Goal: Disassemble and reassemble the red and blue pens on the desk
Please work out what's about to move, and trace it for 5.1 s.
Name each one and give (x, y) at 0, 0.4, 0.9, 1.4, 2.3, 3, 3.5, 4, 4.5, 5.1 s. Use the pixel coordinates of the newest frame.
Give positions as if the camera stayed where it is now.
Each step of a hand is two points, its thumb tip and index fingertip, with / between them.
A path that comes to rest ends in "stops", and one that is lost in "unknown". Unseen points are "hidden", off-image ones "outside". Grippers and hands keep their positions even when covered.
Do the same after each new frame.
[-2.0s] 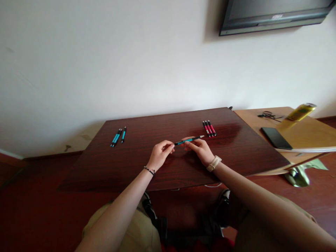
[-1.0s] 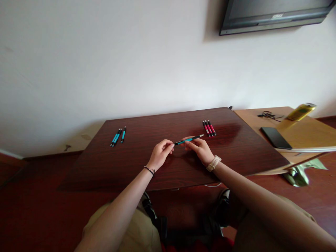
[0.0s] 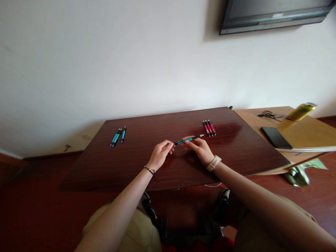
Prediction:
blue pen with black grip: (188, 140) (188, 140) (188, 139) (182, 138) (202, 135) (203, 138) (203, 138) (203, 138) (202, 135) (202, 133)
left hand: (174, 144)/(175, 147) (174, 145)/(174, 148) (176, 147)/(176, 151) (181, 154)/(179, 157) (183, 159)/(181, 161) stops
right hand: (186, 142)/(183, 140) (185, 142)/(183, 141) (186, 141)/(185, 144) (182, 147)/(185, 138) (205, 143)/(202, 141) (210, 146)/(210, 144) (211, 150)/(212, 151) (208, 147)/(211, 149) (206, 145)/(203, 142) (205, 142)/(203, 139)

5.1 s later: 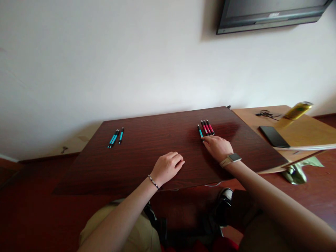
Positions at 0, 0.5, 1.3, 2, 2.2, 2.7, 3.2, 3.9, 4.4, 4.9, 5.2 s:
right hand: (204, 142)/(202, 139) (204, 138)/(202, 137) (205, 137)/(203, 134) (206, 137)/(206, 132) (206, 137)/(206, 132) (188, 160)/(188, 159) (186, 162)/(185, 161) (186, 161)/(185, 160) (208, 142)/(206, 142) stops

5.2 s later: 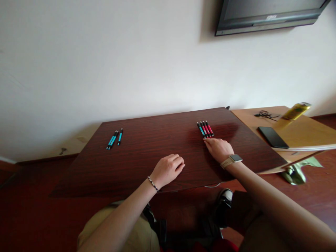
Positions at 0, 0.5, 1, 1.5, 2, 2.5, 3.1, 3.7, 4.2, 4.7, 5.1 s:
blue pen with black grip: (120, 137) (120, 137) (120, 137) (120, 137) (120, 137) (120, 137) (120, 137) (120, 137) (147, 134) (172, 147) (171, 147)
left hand: (184, 164)/(182, 167) (184, 164)/(182, 166) (184, 164)/(182, 166) (184, 164)/(182, 167) (185, 164)/(183, 166) (180, 160)/(179, 162) (123, 144)/(116, 146) (120, 143)/(117, 145) (138, 142)/(137, 142) (159, 151)/(159, 151) (160, 149)/(160, 155)
right hand: (205, 142)/(204, 141) (207, 142)/(205, 141) (206, 142)/(205, 142) (205, 142)/(204, 142) (195, 151)/(192, 149) (190, 156)/(185, 154) (190, 156)/(185, 155) (190, 156)/(185, 154) (189, 153)/(184, 148) (186, 145)/(186, 146) (187, 146)/(186, 147)

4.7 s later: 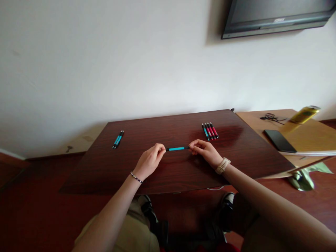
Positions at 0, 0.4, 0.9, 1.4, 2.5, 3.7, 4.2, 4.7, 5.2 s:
blue pen with black grip: (177, 148) (177, 149) (176, 149) (177, 149) (176, 149) (163, 144) (163, 144) (175, 150) (174, 150)
black pen tip section with ink refill: hidden hidden hidden hidden hidden (185, 144) (191, 145) (193, 147) (193, 147)
left hand: (164, 152)/(164, 152) (165, 150)/(164, 156) (164, 145)/(161, 157) (164, 146)/(162, 156) (165, 147)/(163, 155) (154, 141)/(148, 152) (153, 141)/(148, 152) (166, 145)/(161, 155) (166, 146)/(160, 156)
right hand: (191, 147)/(190, 148) (191, 147)/(191, 148) (189, 150)/(190, 149) (190, 150)/(190, 148) (190, 149)/(190, 148) (192, 146)/(193, 145) (198, 146)/(198, 145) (188, 145)/(182, 148) (185, 150)/(181, 148)

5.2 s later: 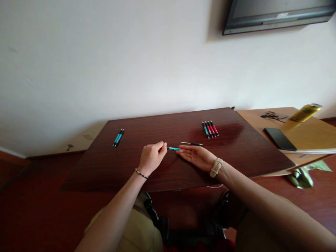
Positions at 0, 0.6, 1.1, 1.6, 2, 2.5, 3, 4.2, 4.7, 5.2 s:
blue pen with black grip: (174, 148) (165, 146) (163, 146) (164, 147) (166, 147) (175, 147) (176, 147) (175, 148) (178, 148) (179, 145)
left hand: (166, 145)/(160, 154) (157, 143)/(151, 154) (155, 143)/(150, 153) (156, 143)/(151, 154) (157, 143)/(152, 153) (166, 142)/(160, 153) (168, 140)/(165, 152) (163, 142)/(161, 150) (169, 152)/(172, 149) (172, 150)/(172, 152)
right hand: (185, 148)/(181, 146) (182, 149)/(177, 149) (177, 147)/(173, 148) (175, 147)/(173, 147) (179, 147)/(174, 143) (182, 147)/(180, 147) (184, 149)/(183, 146) (182, 149)/(181, 147) (186, 148)/(180, 147) (188, 143)/(184, 143)

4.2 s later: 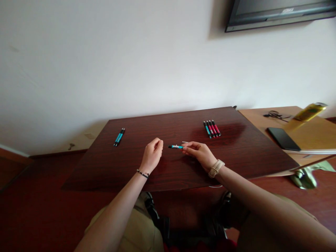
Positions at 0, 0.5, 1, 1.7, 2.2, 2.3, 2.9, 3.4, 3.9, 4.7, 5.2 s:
blue pen with black grip: (176, 147) (179, 148) (181, 145) (181, 144) (182, 146) (182, 146) (177, 147) (178, 147) (181, 143) stops
left hand: (164, 141)/(162, 150) (170, 151)/(174, 149) (173, 149)/(173, 151) (171, 148)/(172, 150) (176, 152)/(176, 152) (176, 151)/(175, 152) (168, 143)/(165, 155) (170, 145)/(168, 153) (161, 143)/(160, 147) (153, 148)/(157, 148) (179, 162)/(179, 151)
right hand: (183, 149)/(182, 147) (187, 148)/(182, 147) (189, 143)/(186, 142) (189, 143)/(186, 142) (191, 143)/(186, 143) (191, 142)/(187, 142) (185, 148)/(183, 144) (185, 148)/(184, 145) (188, 145)/(187, 143) stops

